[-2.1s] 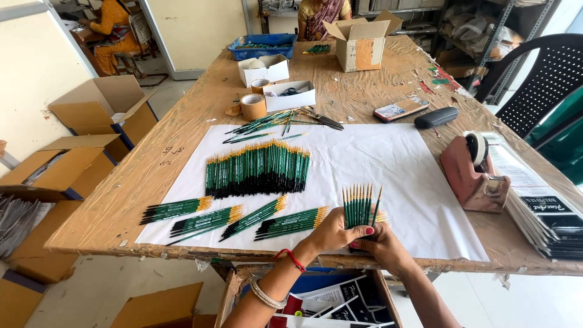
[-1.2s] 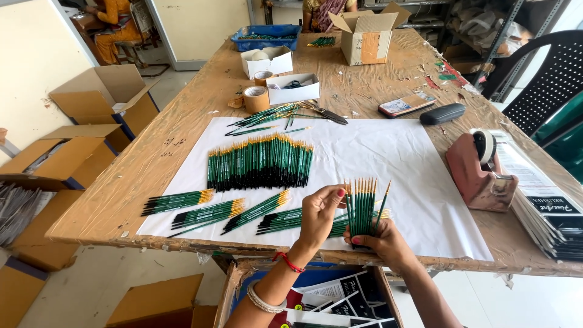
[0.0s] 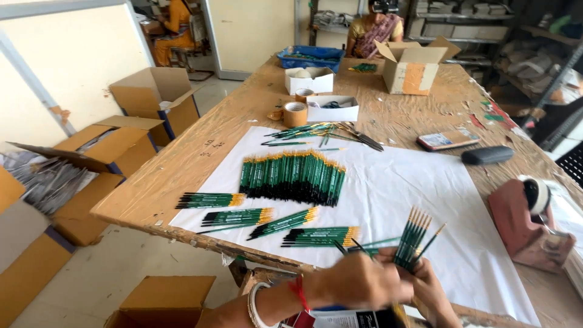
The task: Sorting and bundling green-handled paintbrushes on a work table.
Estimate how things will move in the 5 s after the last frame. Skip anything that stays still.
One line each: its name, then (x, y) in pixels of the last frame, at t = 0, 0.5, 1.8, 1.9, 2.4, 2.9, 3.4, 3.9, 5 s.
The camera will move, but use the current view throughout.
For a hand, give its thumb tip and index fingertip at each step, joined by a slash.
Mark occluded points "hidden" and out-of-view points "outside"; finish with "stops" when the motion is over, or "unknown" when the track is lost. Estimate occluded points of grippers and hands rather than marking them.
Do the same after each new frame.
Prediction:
bunch of green paintbrushes: (412, 241) (407, 241) (400, 240) (400, 240) (402, 240) (403, 241) (396, 236) (392, 231) (378, 224)
green paintbrush: (362, 250) (337, 139) (258, 145) stops
left hand: (396, 290)/(394, 291) (357, 133)/(363, 135) (399, 226)/(396, 228) (399, 225)/(397, 228) (401, 229)/(392, 232) (391, 223)/(389, 229) (407, 230)/(404, 232) (412, 231)/(410, 231) (406, 227)/(403, 229)

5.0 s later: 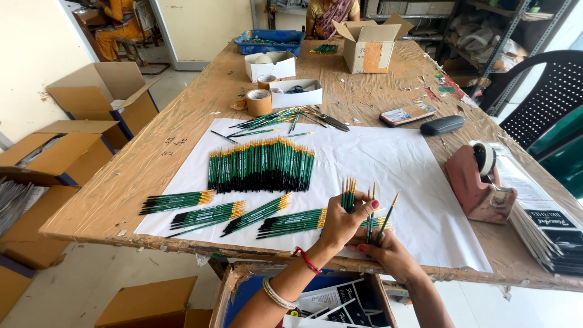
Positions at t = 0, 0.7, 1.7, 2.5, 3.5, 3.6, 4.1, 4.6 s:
bunch of green paintbrushes: (349, 202) (300, 116) (335, 200) (349, 202) (252, 215) (251, 217) (252, 215) (257, 217)
few green paintbrushes: hidden hidden hidden hidden (305, 164) (305, 166) (307, 166) (345, 220)
left hand: (375, 202)/(373, 204) (315, 121)/(313, 108) (349, 190)/(352, 210) (373, 201)/(373, 201) (269, 204)/(268, 225) (270, 206)/(268, 226) (270, 204)/(268, 224) (275, 206)/(274, 227)
right hand: (361, 248)/(349, 235) (388, 215)/(371, 218) (367, 235)/(366, 233) (361, 240)/(356, 238) (303, 157)/(309, 164) (303, 157)/(308, 164) (304, 160)/(310, 164) (337, 232)/(329, 229)

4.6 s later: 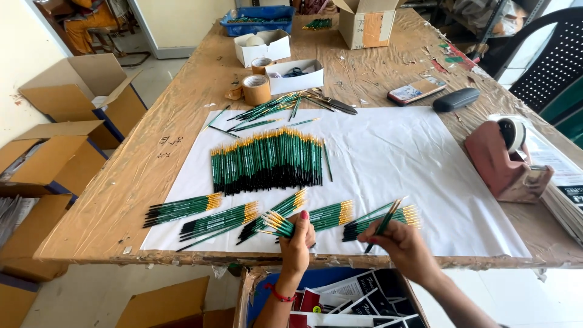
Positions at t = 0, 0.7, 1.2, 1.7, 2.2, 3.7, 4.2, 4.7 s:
bunch of green paintbrushes: (284, 228) (287, 229) (287, 229) (287, 229) (286, 228) (412, 291) (487, 216) (492, 216)
few green paintbrushes: (383, 224) (378, 213) (375, 213) (373, 212) (370, 212) hidden hidden hidden
left hand: (303, 214)/(304, 237) (304, 215)/(306, 237) (304, 215)/(306, 238) (305, 215)/(305, 237) (306, 215)/(307, 237) (439, 312)/(439, 316) unknown
right hand: (374, 238)/(366, 236) (368, 243)/(360, 237) (366, 243)/(359, 238) (368, 245)/(359, 236) (363, 246)/(364, 245) unknown

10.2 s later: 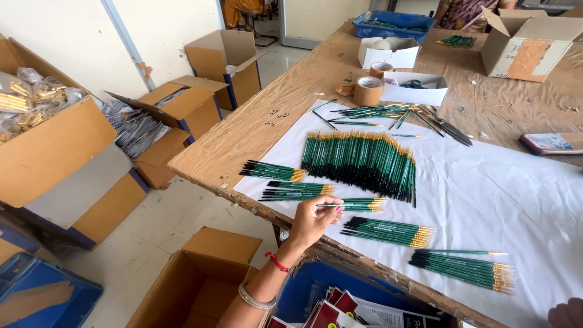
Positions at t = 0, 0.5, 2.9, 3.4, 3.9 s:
printed brush packaging sleeves: (346, 312) (346, 312) outside outside outside
left hand: (338, 209)/(342, 202) (315, 211)/(318, 206) outside unknown

